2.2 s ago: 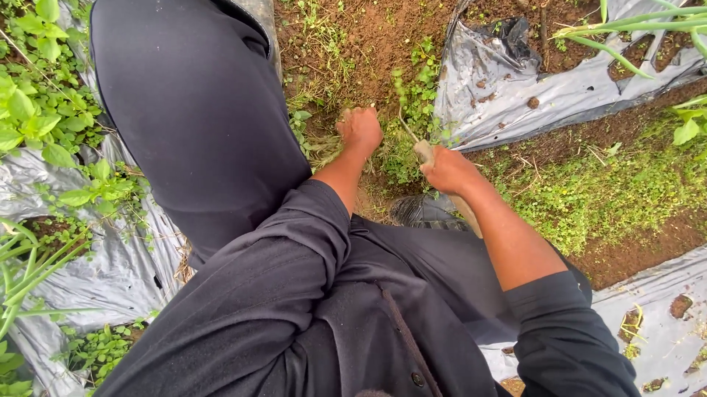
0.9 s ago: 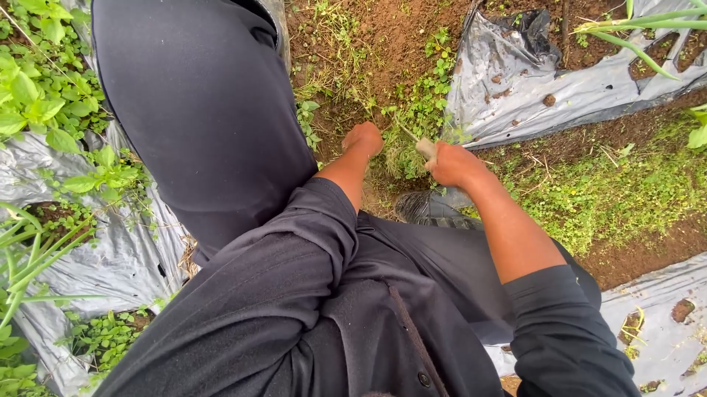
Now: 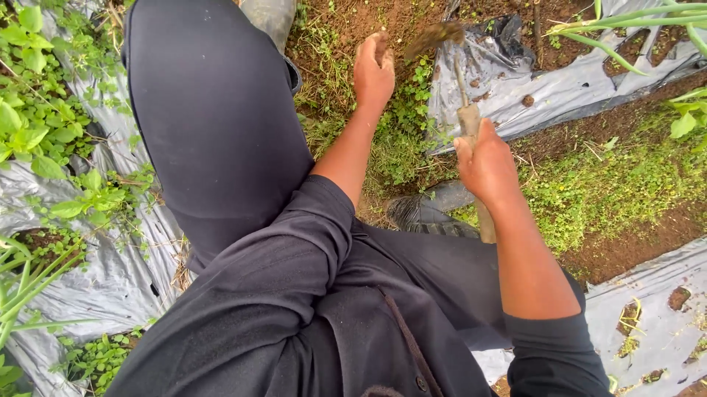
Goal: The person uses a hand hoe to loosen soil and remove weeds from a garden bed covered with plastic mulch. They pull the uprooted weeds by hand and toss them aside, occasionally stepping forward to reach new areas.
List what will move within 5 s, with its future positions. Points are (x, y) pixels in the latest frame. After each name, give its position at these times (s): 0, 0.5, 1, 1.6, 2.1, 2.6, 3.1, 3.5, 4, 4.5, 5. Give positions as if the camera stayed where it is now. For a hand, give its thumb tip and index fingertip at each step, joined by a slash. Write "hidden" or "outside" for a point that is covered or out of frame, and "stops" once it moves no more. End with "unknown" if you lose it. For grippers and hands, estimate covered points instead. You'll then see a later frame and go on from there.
hand hoe with wooden handle: (470, 118) (494, 115) (491, 116) (492, 112) (491, 112) (488, 114) (491, 112) (487, 117) (492, 121) stops
small leafy weed sprig: (422, 71) (422, 71) (422, 71) (422, 71) (422, 71) (422, 71) (422, 71) (422, 71) (422, 71) (425, 91) (394, 80)
left hand: (388, 55)/(388, 38) (402, 65)/(408, 45) (399, 55)/(404, 49) (426, 56)/(415, 27) (382, 68)/(384, 57) (391, 64)/(394, 56) (417, 84)/(409, 65) (401, 88)/(403, 81) (403, 101)/(414, 74) (396, 96)/(411, 88) (374, 84)/(383, 80)
right hand: (458, 141)/(473, 140) (477, 136)/(503, 120) (473, 136)/(507, 122) (476, 133)/(507, 117) (475, 134)/(506, 116) (471, 134)/(503, 119) (474, 136)/(505, 117) (470, 141)/(504, 122) (475, 143)/(509, 122) (475, 146)/(505, 126) (477, 148)/(506, 127)

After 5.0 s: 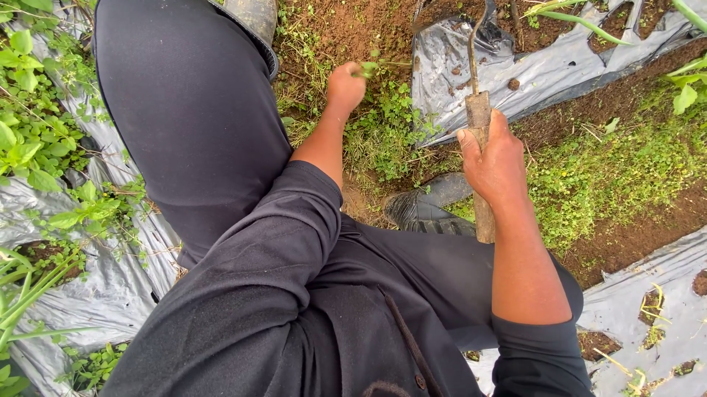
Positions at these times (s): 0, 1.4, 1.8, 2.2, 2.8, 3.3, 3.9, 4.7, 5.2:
hand hoe with wooden handle: (478, 107) (474, 106) (473, 107) (473, 109) (461, 113) (439, 97) (438, 80) (442, 75) (442, 83)
left hand: (360, 82)/(369, 78) (388, 101)/(403, 75) (372, 96)/(401, 80) (373, 95)/(404, 75) (393, 85)/(379, 96) (390, 108)/(377, 98) (387, 111)/(384, 109) stops
right hand: (461, 132)/(489, 109) (458, 131)/(490, 107) (459, 131)/(487, 109) (458, 133)/(488, 113) (447, 139)/(477, 116) (433, 124)/(455, 116) (443, 96)/(460, 85) (457, 97)/(464, 80) (456, 107)/(463, 93)

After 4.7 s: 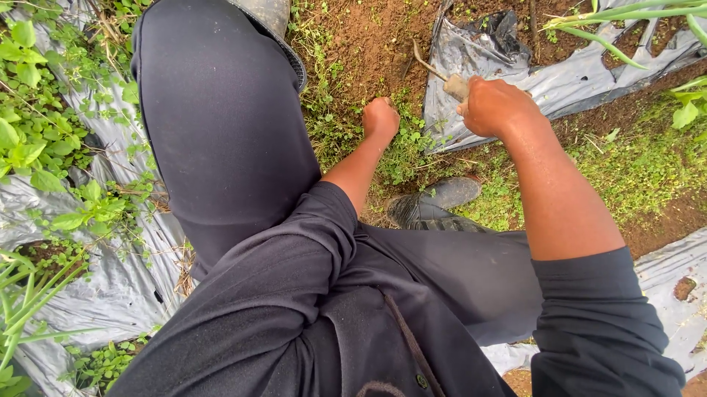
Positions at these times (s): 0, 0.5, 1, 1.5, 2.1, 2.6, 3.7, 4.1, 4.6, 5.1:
hand hoe with wooden handle: (456, 87) (456, 96) (456, 90) (447, 100) (446, 101) (453, 95) (453, 106) (451, 111) (469, 137) (497, 136)
left hand: (394, 117)/(391, 111) (392, 117)/(388, 112) (383, 125)/(380, 120) (376, 127)/(375, 129) (381, 106)/(368, 96) (372, 104)/(374, 105) (387, 121)/(381, 121) (378, 123)/(374, 126) (336, 140)/(334, 134) (423, 133)/(417, 128)
right hand: (470, 111)/(477, 93) (469, 122)/(476, 107) (469, 120)/(476, 103) (459, 133)/(464, 115) (457, 130)/(460, 115) (464, 125)/(467, 113) (467, 138)/(470, 118) (461, 145)/(464, 121) (485, 171)/(482, 149) (495, 163)/(509, 151)

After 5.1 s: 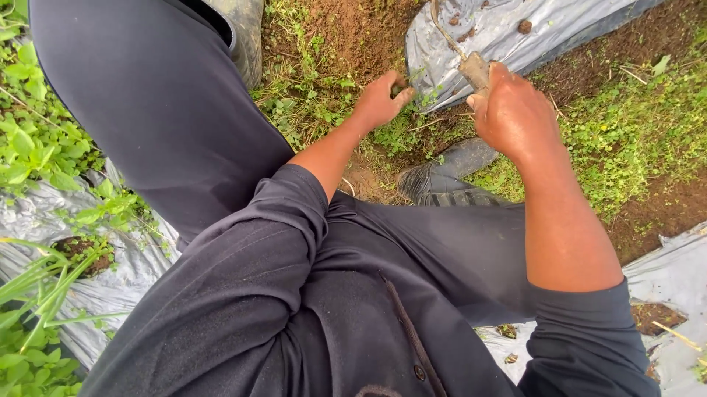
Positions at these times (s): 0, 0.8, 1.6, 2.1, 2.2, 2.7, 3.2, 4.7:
hand hoe with wooden handle: (475, 71) (470, 99) (429, 109) (430, 110) (433, 116) (465, 105) (480, 112) (433, 134)
left hand: (410, 93)/(404, 89) (395, 96)/(396, 94) (400, 103)/(399, 105) (397, 105)/(396, 105) (394, 104)/(393, 105) (380, 102)/(393, 83) (394, 126)/(406, 116) (392, 114)/(392, 115)
right hand: (477, 101)/(493, 85) (461, 129)/(483, 111) (430, 138)/(449, 118) (433, 136)/(451, 115) (437, 139)/(451, 120) (457, 135)/(484, 102) (481, 149)/(497, 114) (422, 160)/(443, 145)

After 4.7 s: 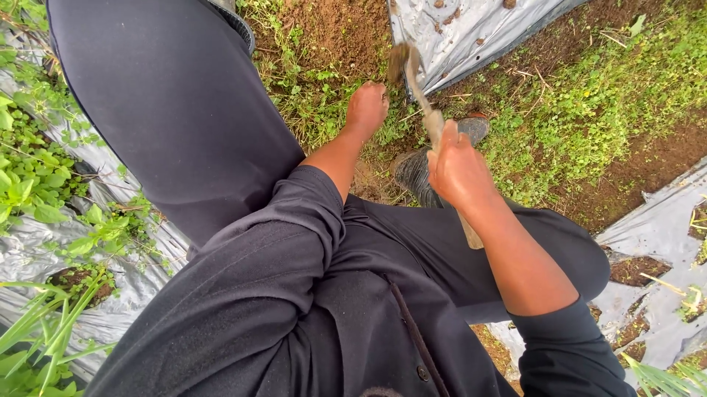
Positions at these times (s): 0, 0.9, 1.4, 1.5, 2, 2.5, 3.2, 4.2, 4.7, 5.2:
hand hoe with wooden handle: (434, 125) (422, 109) (415, 110) (417, 115) (432, 117) (429, 122) (427, 122) (420, 117) (414, 94) (414, 114)
left hand: (383, 102)/(383, 103) (383, 90)/(377, 81) (375, 93)/(376, 94) (375, 94)/(375, 96) (368, 101)/(383, 72) (378, 111)/(383, 101) (370, 101)/(374, 103) (359, 92)/(364, 85) (363, 94)/(360, 92) (363, 101)/(362, 99)
right hand: (426, 153)/(445, 134) (415, 141)/(438, 108) (416, 139)/(433, 116) (415, 142)/(432, 119) (427, 147)/(449, 115) (428, 150)/(446, 127) (425, 153)/(444, 131) (417, 146)/(438, 113) (416, 122)/(430, 103) (417, 142)/(430, 126)

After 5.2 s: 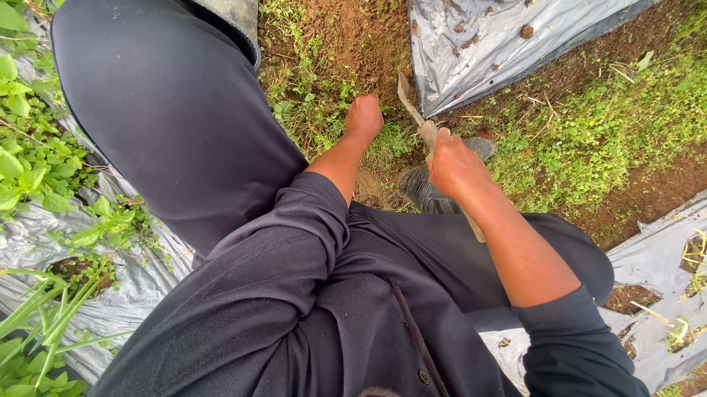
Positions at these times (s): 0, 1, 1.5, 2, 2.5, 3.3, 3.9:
hand hoe with wooden handle: (429, 132) (430, 119) (423, 102) (422, 110) (416, 114) (407, 124) (388, 86)
bunch of uprooted green weeds: (313, 116) (313, 116) (313, 116) (274, 113) (277, 106) (265, 96) (266, 85)
left hand: (374, 112)/(374, 110) (375, 105)/(362, 97) (365, 113)/(363, 117) (319, 119)/(317, 103) (318, 126)/(342, 99) (309, 126)/(310, 102) (313, 100)/(302, 87)
right hand: (430, 161)/(443, 145) (433, 147)/(444, 126) (429, 123)/(437, 108) (415, 123)/(427, 121) (428, 127)/(435, 127) (424, 132)/(421, 115) (401, 102)/(405, 100)

